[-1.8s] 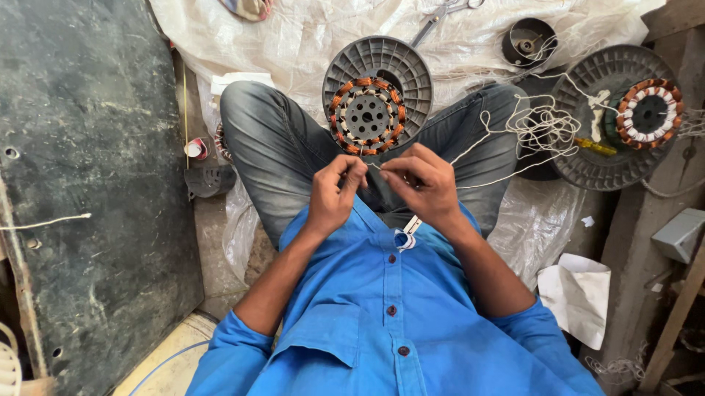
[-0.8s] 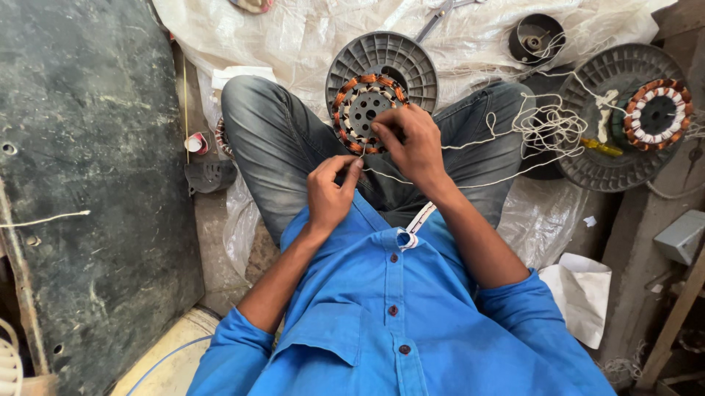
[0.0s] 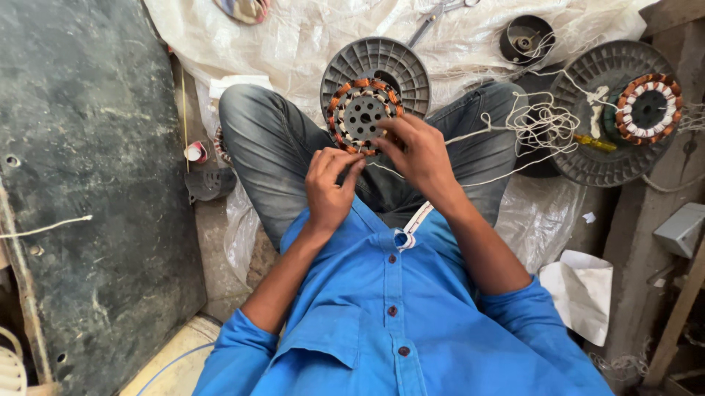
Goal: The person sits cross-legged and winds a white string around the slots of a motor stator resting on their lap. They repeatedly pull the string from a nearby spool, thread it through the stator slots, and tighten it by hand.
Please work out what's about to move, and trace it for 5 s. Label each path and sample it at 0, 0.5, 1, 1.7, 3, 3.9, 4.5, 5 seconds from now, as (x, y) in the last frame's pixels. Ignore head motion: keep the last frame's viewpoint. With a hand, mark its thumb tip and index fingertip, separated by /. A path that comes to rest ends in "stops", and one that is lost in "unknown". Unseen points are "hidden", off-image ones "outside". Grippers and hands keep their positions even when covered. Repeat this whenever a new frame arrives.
white string: (474, 133) (470, 171) (472, 167) (481, 156) (442, 144) (471, 136) (458, 121) (452, 124)
left hand: (364, 165)/(361, 157) (376, 200)/(380, 203) (375, 220)/(383, 220) (367, 181)/(382, 186) (362, 204)/(386, 205) (355, 199)/(379, 207) (354, 211)/(372, 220) outside
right hand: (375, 145)/(378, 127) (369, 264)/(353, 251) (390, 188)/(373, 175) (404, 163)/(412, 149) (457, 133)/(472, 106) (414, 151)/(415, 150) (575, 91)/(570, 94) (553, 95)/(560, 90)

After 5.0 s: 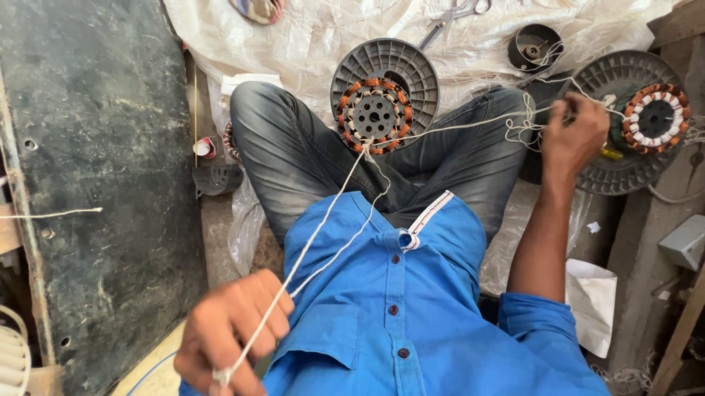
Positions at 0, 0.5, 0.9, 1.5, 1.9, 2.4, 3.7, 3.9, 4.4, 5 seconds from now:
white string: (463, 125) (465, 135) (449, 134) (428, 148) (418, 140) (425, 133) (454, 122) (434, 129) (464, 125) (423, 147)
left hand: outside (192, 370)/(219, 370) (248, 181)/(237, 173) (324, 175)/(340, 186) (338, 174)/(349, 183) (347, 175)/(363, 181) (366, 177)/(365, 175) (374, 181)/(372, 178) (362, 174)/(362, 173) (364, 174)/(362, 172)
right hand: (564, 102)/(570, 97) (350, 191)/(331, 177) (331, 300)/(318, 280) (405, 155)/(422, 137) (444, 144)/(447, 140) (409, 158)/(423, 148) (585, 89)/(592, 85) (438, 141)/(459, 115) (606, 100)/(589, 97) (439, 147)/(440, 150)

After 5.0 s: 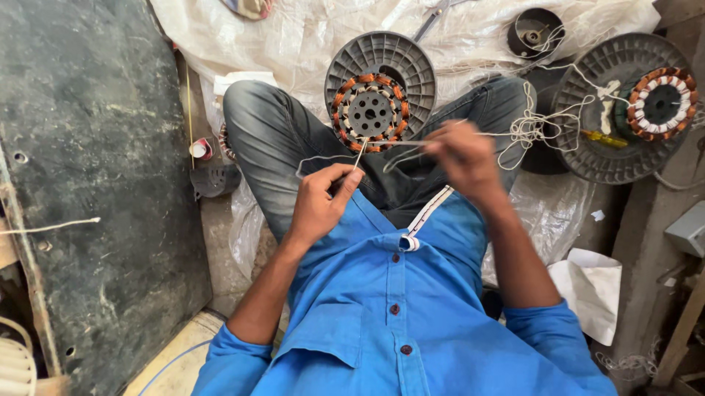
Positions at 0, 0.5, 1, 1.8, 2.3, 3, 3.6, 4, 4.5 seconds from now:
white string: (419, 143) (416, 141) (445, 137) (461, 138) (469, 138) (467, 144) (465, 142) (463, 140) (481, 138)
left hand: (359, 175)/(357, 172) (358, 172)/(362, 173) (350, 160)/(352, 157) (345, 153)/(352, 148) (352, 152)/(357, 146) (361, 121)/(363, 103) (358, 153)/(354, 136) (361, 153)/(358, 136) (367, 163)/(363, 138)
right hand: (435, 143)/(436, 145) (424, 142)/(435, 124) (485, 119)/(491, 117) (367, 156)/(367, 142) (390, 149)/(393, 137) (369, 158)/(372, 150) (373, 144)/(377, 142) (369, 133)/(377, 126) (409, 126)/(415, 121)

